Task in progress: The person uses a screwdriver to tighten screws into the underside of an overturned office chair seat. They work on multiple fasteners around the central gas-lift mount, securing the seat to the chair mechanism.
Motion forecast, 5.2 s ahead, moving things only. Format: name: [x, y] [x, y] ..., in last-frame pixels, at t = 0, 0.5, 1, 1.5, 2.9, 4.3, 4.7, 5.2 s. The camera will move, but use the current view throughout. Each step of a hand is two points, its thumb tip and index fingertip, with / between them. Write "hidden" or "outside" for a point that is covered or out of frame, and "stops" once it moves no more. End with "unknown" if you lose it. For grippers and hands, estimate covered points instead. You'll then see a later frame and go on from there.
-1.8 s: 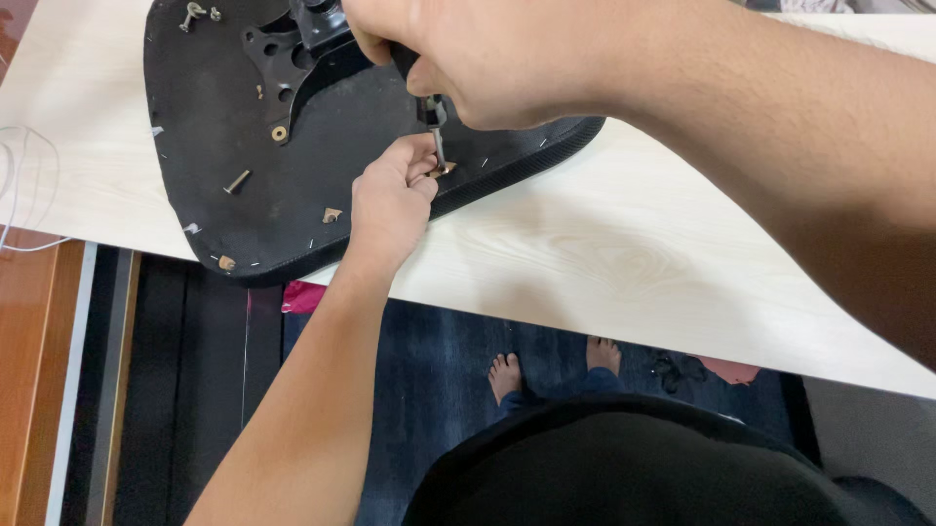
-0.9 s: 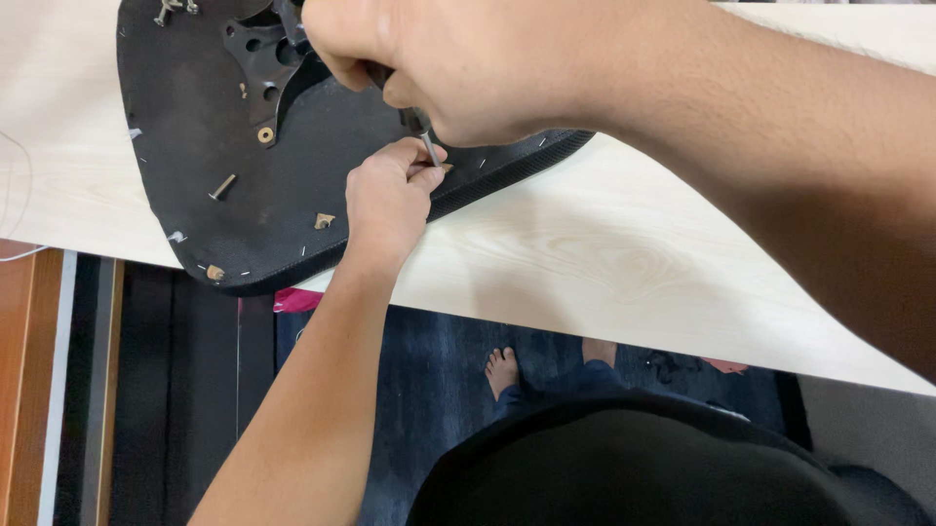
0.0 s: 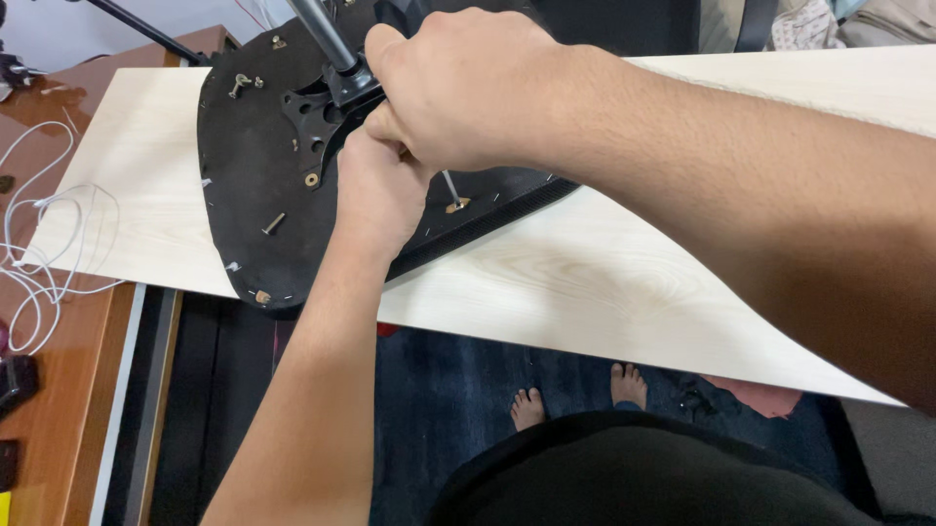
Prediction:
black-handled screwdriver: [409, 143] [420, 142] [421, 149] [422, 146] [436, 124] [435, 150] [435, 158] [433, 150]
small metal screw: [458, 203] [457, 201] [460, 201] [459, 201] [449, 186] [454, 203] stops
left hand: [446, 140]/[439, 138] [441, 150]/[443, 152] [443, 158]/[450, 148] [466, 161]/[447, 152] [440, 231]/[425, 179] [454, 178]/[446, 162] [459, 193]/[452, 177] [457, 190]/[451, 182]
right hand: [388, 130]/[425, 77] [390, 120]/[410, 91] [434, 155]/[401, 116] [394, 112]/[421, 80] [446, 113]/[433, 100] [414, 110]/[447, 102] [426, 174]/[445, 134] [408, 124]/[437, 125]

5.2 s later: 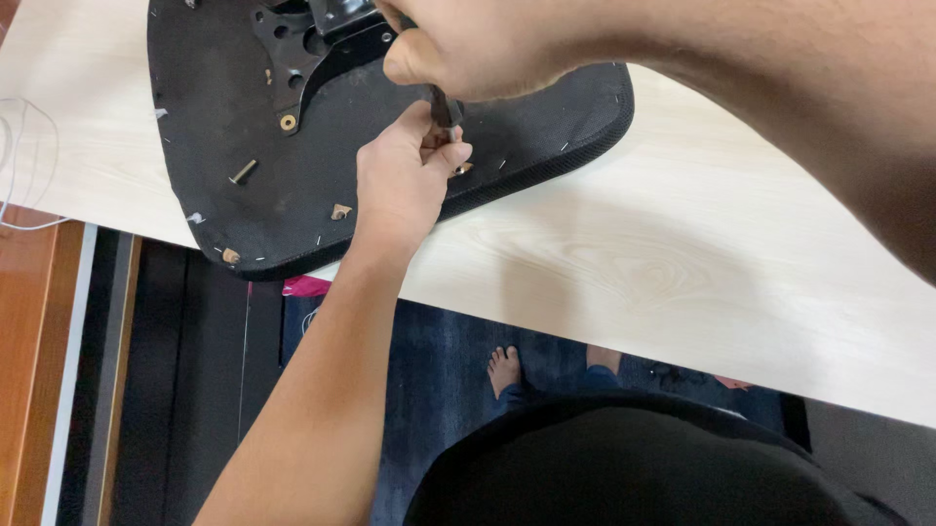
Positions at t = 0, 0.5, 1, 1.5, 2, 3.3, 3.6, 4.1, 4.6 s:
left hand: [462, 147]/[455, 138] [461, 148]/[454, 137] [456, 152]/[452, 136] [456, 145]/[452, 130] [452, 143]/[445, 137] [462, 155]/[448, 147] [466, 155]/[444, 165] [468, 160]/[446, 156] [459, 110]/[439, 104]
right hand: [413, 64]/[446, 69] [442, 81]/[439, 80] [409, 67]/[426, 44] [429, 96]/[417, 60] [421, 67]/[414, 28] [405, 70]/[421, 53] [448, 122]/[425, 88] [458, 120]/[408, 69] [386, 55]/[441, 25]

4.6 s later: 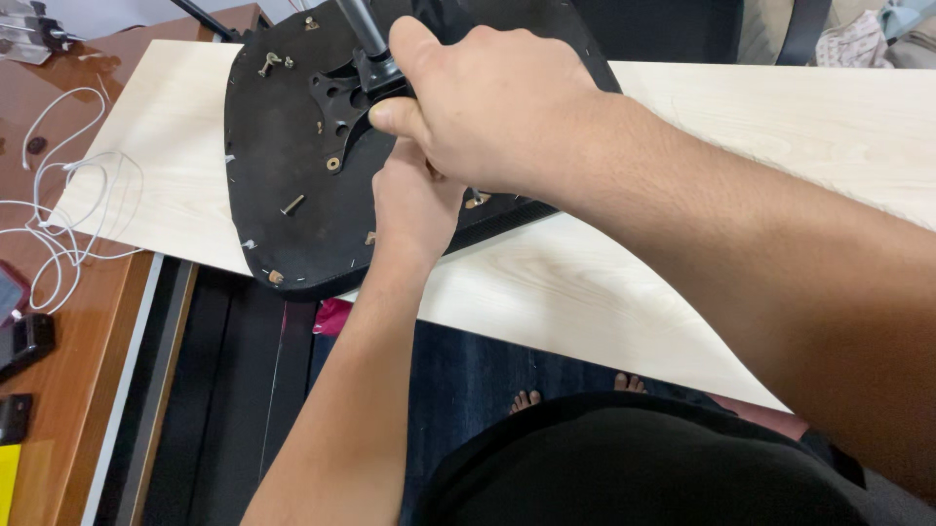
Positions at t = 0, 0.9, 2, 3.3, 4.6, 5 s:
black-handled screwdriver: [437, 158] [442, 152] [442, 148] [453, 138] [447, 152] [441, 149]
left hand: [464, 157]/[447, 152] [468, 145]/[454, 126] [486, 162]/[470, 134] [464, 164]/[462, 140] [471, 156]/[455, 135] [462, 152]/[441, 135]
right hand: [399, 115]/[446, 91] [450, 150]/[433, 110] [434, 148]/[434, 95] [465, 149]/[449, 111] [429, 122]/[450, 92] [428, 125]/[432, 76]

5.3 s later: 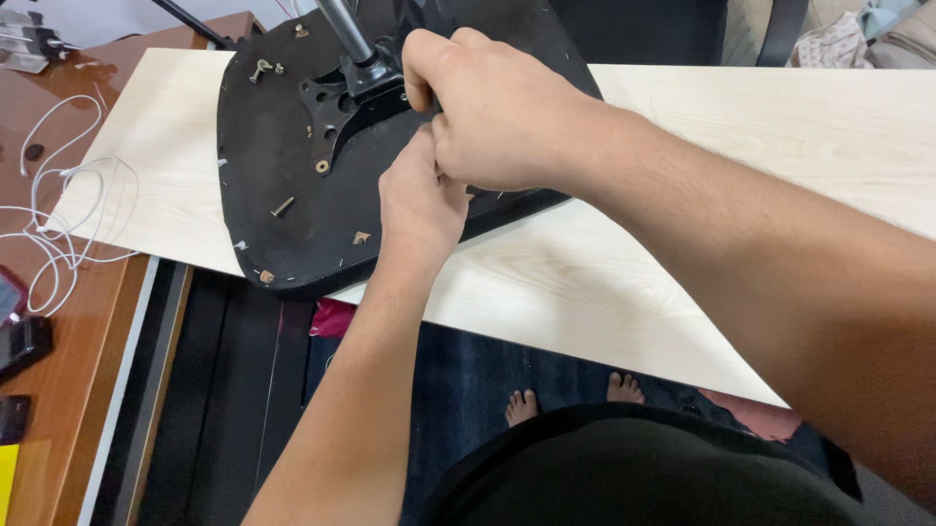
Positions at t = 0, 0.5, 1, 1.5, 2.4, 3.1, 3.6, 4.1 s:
black-handled screwdriver: [442, 149] [444, 152] [439, 145] [439, 148] [429, 140] [429, 138] [419, 147] [423, 137]
left hand: [466, 161]/[458, 140] [469, 160]/[457, 143] [471, 160]/[452, 131] [473, 172]/[455, 150] [455, 175]/[450, 137] [463, 161]/[431, 149] [456, 142]/[430, 144] [458, 153]/[429, 159]
right hand: [450, 129]/[437, 102] [434, 127]/[433, 115] [439, 122]/[418, 91] [427, 127]/[416, 124] [423, 127]/[393, 77] [388, 119]/[381, 93] [405, 115]/[369, 95] [428, 105]/[393, 91]

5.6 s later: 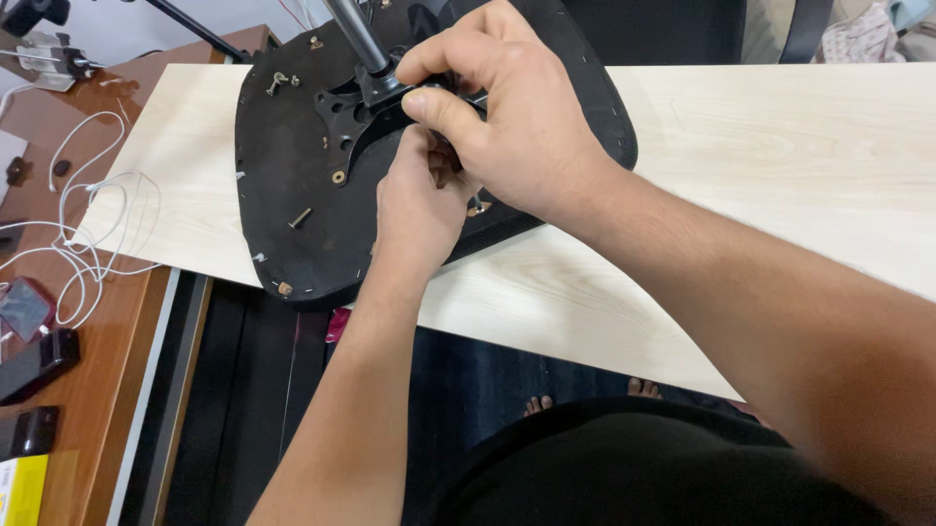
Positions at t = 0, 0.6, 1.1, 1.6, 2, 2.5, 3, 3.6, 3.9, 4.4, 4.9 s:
left hand: [479, 167]/[454, 149] [463, 155]/[454, 128] [481, 153]/[459, 132] [475, 150]/[449, 128] [480, 156]/[452, 147] [475, 162]/[447, 163] [471, 148]/[451, 142] [475, 151]/[456, 154] [478, 157]/[446, 160] [465, 166]/[456, 156] [465, 165]/[443, 160]
right hand: [417, 97]/[407, 79] [430, 94]/[405, 82] [427, 86]/[415, 76] [437, 88]/[417, 75] [438, 122]/[436, 83] [429, 147]/[409, 98] [440, 144]/[405, 98] [460, 121]/[426, 72] [446, 132]/[432, 73] [431, 140]/[417, 81] [427, 125]/[405, 82]

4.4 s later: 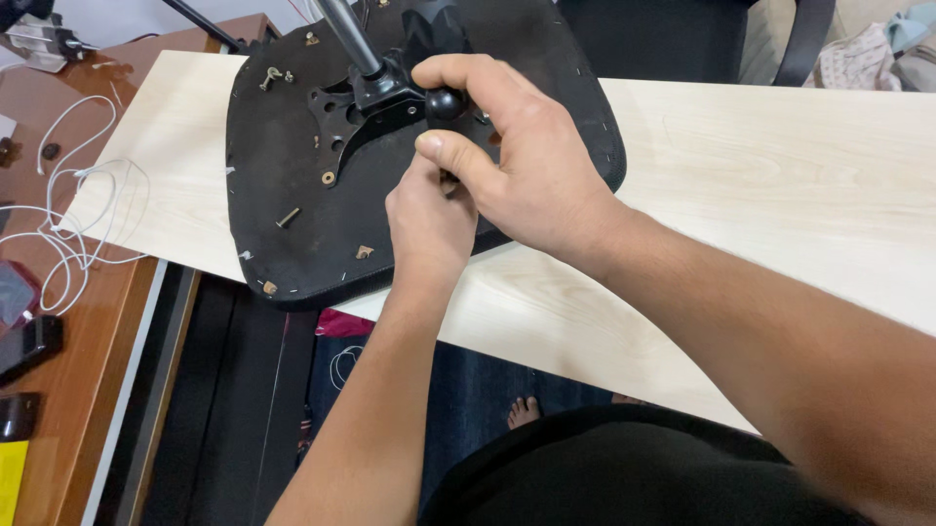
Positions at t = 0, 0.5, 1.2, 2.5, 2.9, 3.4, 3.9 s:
left hand: [469, 170]/[461, 160] [469, 169]/[447, 162] [484, 166]/[452, 140] [470, 166]/[458, 151] [473, 167]/[457, 152] stops
right hand: [436, 143]/[425, 84] [433, 129]/[413, 85] [418, 120]/[401, 96] [450, 112]/[425, 82] [430, 125]/[416, 98] [418, 139]/[406, 105] [427, 133]/[410, 110]

